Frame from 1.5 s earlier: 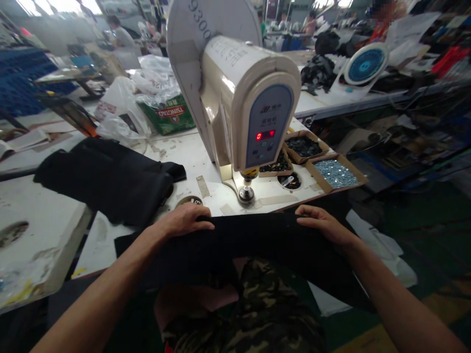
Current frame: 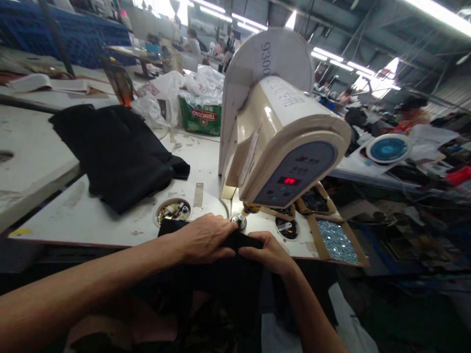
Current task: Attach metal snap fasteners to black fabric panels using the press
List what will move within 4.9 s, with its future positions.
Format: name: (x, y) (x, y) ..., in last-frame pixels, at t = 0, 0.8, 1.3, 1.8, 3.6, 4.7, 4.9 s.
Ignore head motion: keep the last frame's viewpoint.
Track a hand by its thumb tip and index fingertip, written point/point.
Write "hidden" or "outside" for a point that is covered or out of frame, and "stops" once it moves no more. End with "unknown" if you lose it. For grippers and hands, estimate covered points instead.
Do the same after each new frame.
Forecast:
black fabric panel: (221, 275) (217, 245) stops
right hand: (241, 253)/(242, 254) (249, 218)/(242, 216) (246, 217)/(244, 218) (246, 217)/(245, 218) (246, 217)/(247, 220) (248, 219)/(256, 226) (248, 218)/(254, 225)

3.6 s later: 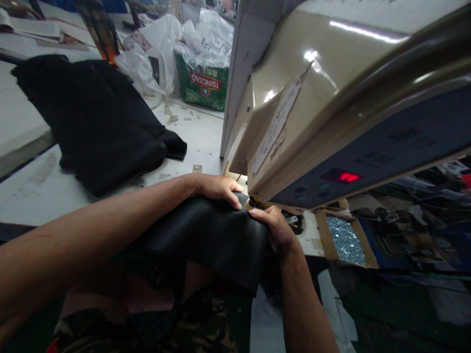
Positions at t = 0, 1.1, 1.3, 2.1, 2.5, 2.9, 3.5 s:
black fabric panel: (212, 238) (212, 238) (212, 238) (211, 237) (212, 240) (209, 262) (204, 348)
right hand: (250, 212)/(250, 214) (252, 213)/(261, 223) (252, 212)/(258, 221) (253, 212)/(259, 222) (255, 212)/(259, 220) (258, 228)/(253, 226) (239, 320)/(244, 306)

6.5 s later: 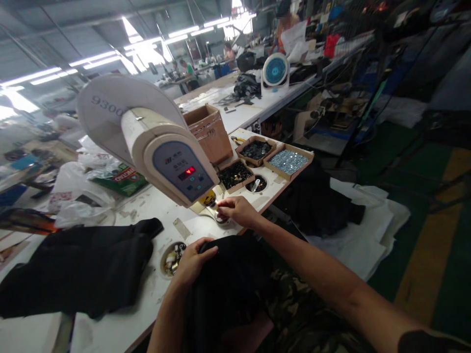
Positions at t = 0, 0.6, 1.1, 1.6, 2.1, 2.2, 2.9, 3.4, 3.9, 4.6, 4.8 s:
black fabric panel: (228, 275) (225, 279) (211, 299) (228, 269) (219, 249) (219, 248) (221, 268) (220, 318) (237, 343) outside outside
small metal snap fastener: (218, 204) (217, 206) hidden hidden hidden hidden hidden (223, 296) (233, 317) outside outside
left hand: (219, 249)/(217, 247) (218, 249)/(217, 247) (217, 251)/(218, 245) (223, 232)/(225, 227) (211, 214)/(212, 210) (211, 214)/(212, 210) (218, 253)/(220, 248) (218, 315)/(217, 310) (227, 339)/(227, 332) outside outside
right hand: (215, 212)/(215, 210) (217, 211)/(219, 196) (221, 244)/(217, 229) (232, 234)/(238, 228) (220, 211)/(220, 212) (220, 211)/(220, 212) (233, 248)/(234, 243) (238, 306)/(226, 291) (240, 321)/(229, 322) outside outside

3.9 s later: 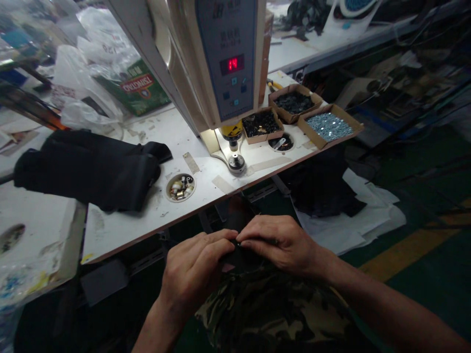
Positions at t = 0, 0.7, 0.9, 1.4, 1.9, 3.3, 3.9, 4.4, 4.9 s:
black fabric panel: (239, 262) (239, 292) (244, 293) (241, 260) (239, 253) (217, 244) (216, 245) (214, 244) (218, 246)
small metal snap fastener: (238, 243) (246, 271) (252, 279) (256, 237) (252, 231) (209, 198) stops
left hand: (229, 257)/(231, 252) (231, 273)/(237, 271) (230, 272)/(237, 272) (253, 251)/(258, 244) (249, 237)/(252, 239) (205, 199)/(208, 203) stops
right hand: (246, 247)/(236, 245) (250, 282)/(250, 273) (259, 291)/(258, 280) (264, 237)/(266, 234) (259, 235)/(256, 232) (212, 197)/(210, 196) (211, 199)/(208, 197) (210, 196)/(208, 197) (211, 194)/(212, 197)

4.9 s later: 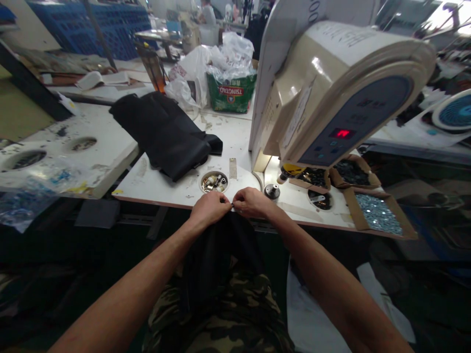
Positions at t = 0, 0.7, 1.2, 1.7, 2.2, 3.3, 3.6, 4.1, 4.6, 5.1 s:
right hand: (237, 205)/(235, 207) (235, 204)/(236, 207) (235, 203)/(237, 204) (233, 202)/(236, 202) (235, 202)/(232, 202) stops

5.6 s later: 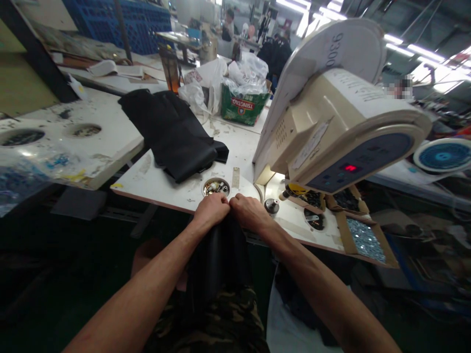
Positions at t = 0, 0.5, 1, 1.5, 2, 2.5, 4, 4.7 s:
black fabric panel: (219, 260) (215, 261) (218, 276) (218, 309) (237, 260) (233, 249) (233, 247) (245, 255)
small metal snap fastener: (233, 207) (234, 208) (244, 231) (252, 244) (287, 228) (292, 218) (276, 201) hidden
left hand: (226, 207)/(227, 208) (233, 210)/(236, 208) (244, 233)/(243, 234) (251, 246)/(247, 254) (253, 220)/(244, 224) (252, 205)/(245, 208) (249, 209)/(246, 211) (278, 211)/(275, 216)
right hand: (234, 207)/(233, 208) (236, 211)/(236, 211) (248, 238)/(248, 234) (259, 251)/(259, 249) (286, 231)/(286, 230) (294, 216)/(295, 212) (278, 202)/(276, 201) (281, 214)/(277, 215)

